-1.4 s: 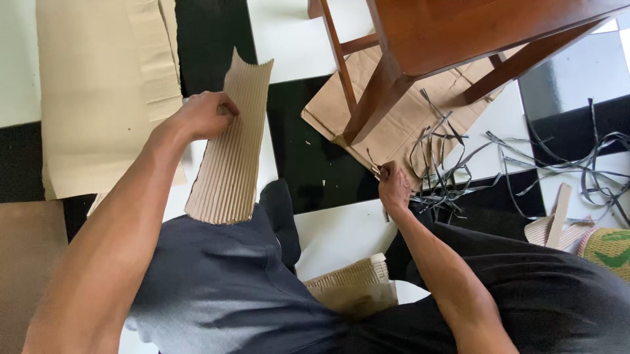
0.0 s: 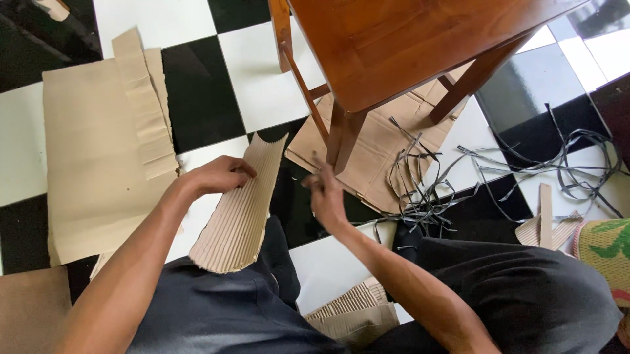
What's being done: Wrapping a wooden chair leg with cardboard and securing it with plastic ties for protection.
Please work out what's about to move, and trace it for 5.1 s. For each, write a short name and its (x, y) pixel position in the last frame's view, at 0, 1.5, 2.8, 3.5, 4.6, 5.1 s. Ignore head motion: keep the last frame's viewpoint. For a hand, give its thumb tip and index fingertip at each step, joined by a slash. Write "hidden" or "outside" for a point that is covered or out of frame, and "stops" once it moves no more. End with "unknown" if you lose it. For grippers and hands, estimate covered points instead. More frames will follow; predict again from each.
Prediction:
corrugated cardboard strip: (241, 206) (344, 146) (348, 148) (342, 153) (340, 157) (339, 157)
black plastic tie: (317, 182) (372, 146) (375, 134) (369, 132) (363, 129) (341, 139)
left hand: (244, 184)/(254, 178) (331, 140)/(322, 129) (362, 135)/(341, 113) (363, 141)/(346, 118) (329, 134)/(336, 120) (317, 127)/(318, 129)
right hand: (315, 185)/(314, 156) (359, 142)/(364, 144) (373, 127)/(368, 122) (359, 136)/(354, 135) (353, 143)/(347, 129) (353, 145)/(347, 134)

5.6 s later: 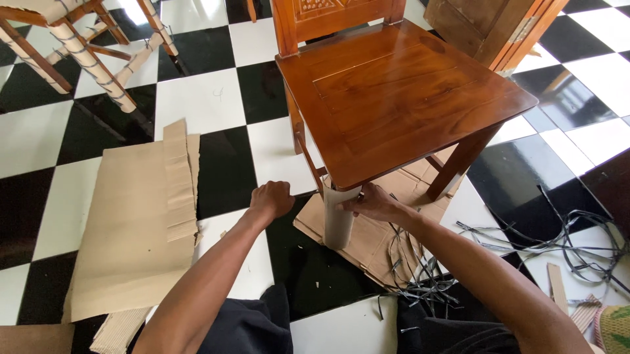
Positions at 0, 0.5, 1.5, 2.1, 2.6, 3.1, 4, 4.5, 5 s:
black plastic tie: (335, 196) (335, 197) (339, 204) (339, 206) (339, 210) (337, 208) stops
left hand: (288, 199)/(285, 199) (315, 201)/(327, 177) (333, 203)/(331, 211) (339, 204)/(332, 220) (340, 204)/(329, 221) (328, 218)/(323, 225) (340, 224)/(328, 228) (330, 199)/(321, 208) (326, 213)/(332, 200)
right hand: (341, 208)/(343, 197) (342, 206)/(343, 194) (339, 204)/(366, 201) (361, 204)/(360, 207) (364, 213)/(359, 212) (351, 210)/(349, 204) (338, 209)/(332, 206) (340, 210)/(336, 209) (339, 210)/(343, 212)

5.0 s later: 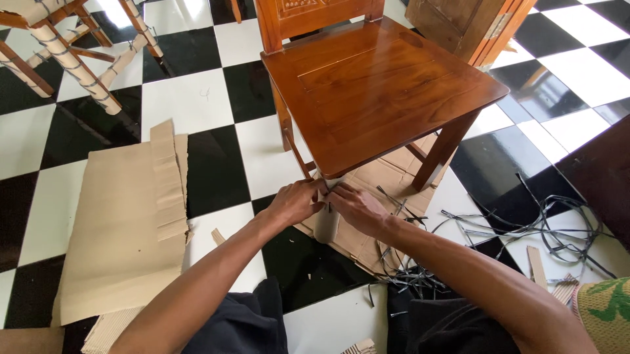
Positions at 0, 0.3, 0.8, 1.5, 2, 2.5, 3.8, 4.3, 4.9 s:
left hand: (317, 204)/(323, 192) (322, 199)/(322, 194) (325, 191)/(327, 205) (328, 192)/(326, 190) (330, 192)/(329, 186) (333, 194)/(332, 187) stops
right hand: (331, 201)/(334, 202) (338, 197)/(339, 197) (333, 198)/(339, 196) (334, 198)/(338, 190) (337, 193)/(342, 192) (337, 195)/(339, 194) (338, 201)/(341, 199) stops

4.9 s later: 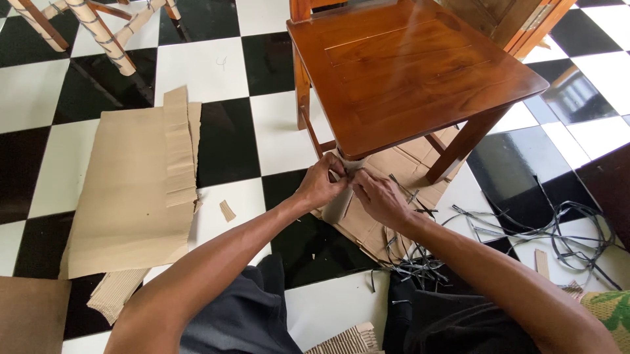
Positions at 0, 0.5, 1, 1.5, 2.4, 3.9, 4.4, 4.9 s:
left hand: (347, 180)/(340, 172) (355, 177)/(351, 171) (351, 180)/(352, 171) (349, 170)/(351, 167) (332, 172)/(330, 172) (342, 180)/(348, 173) (345, 186)/(356, 171) (345, 178)/(352, 174)
right hand: (354, 185)/(359, 185) (357, 185)/(361, 188) (356, 185)/(360, 187) (354, 185)/(355, 185) (353, 183)/(355, 183) (357, 184)/(357, 181) (382, 178)/(383, 177) (352, 192)/(355, 195)

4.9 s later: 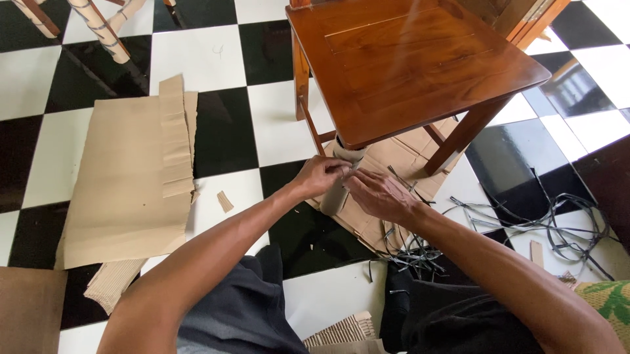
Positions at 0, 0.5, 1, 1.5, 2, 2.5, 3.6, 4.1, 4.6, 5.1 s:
left hand: (346, 171)/(352, 168) (349, 170)/(352, 170) (349, 174)/(350, 170) (345, 175)/(348, 171) (346, 172)/(350, 170) (341, 166)/(338, 175) stops
right hand: (352, 185)/(356, 188) (342, 190)/(342, 194) (351, 180)/(355, 172) (351, 178)/(357, 180) (356, 164)/(360, 165) (355, 173)/(358, 173) (358, 181)/(344, 164) (343, 169)/(338, 166) (346, 168)/(342, 172) (346, 170)/(343, 171)

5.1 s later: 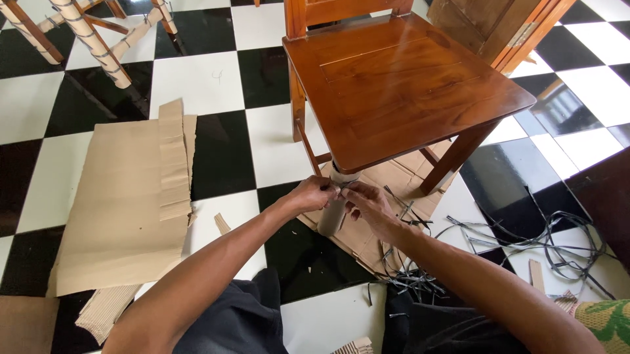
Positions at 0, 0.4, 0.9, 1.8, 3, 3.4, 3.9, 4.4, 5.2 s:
left hand: (333, 191)/(335, 198) (336, 193)/(335, 194) (322, 182)/(321, 177) (324, 166)/(329, 174) (342, 183)/(340, 187) (338, 183)/(339, 187) (338, 185)/(338, 190) (343, 189)/(341, 190) (340, 192)/(338, 190)
right hand: (345, 193)/(342, 194) (346, 192)/(345, 195) (358, 199)/(351, 199) (353, 201)/(356, 201) (359, 193)/(364, 182) (353, 196)/(354, 195) (345, 193)/(346, 202) (341, 199)/(342, 207) (347, 197)/(346, 190)

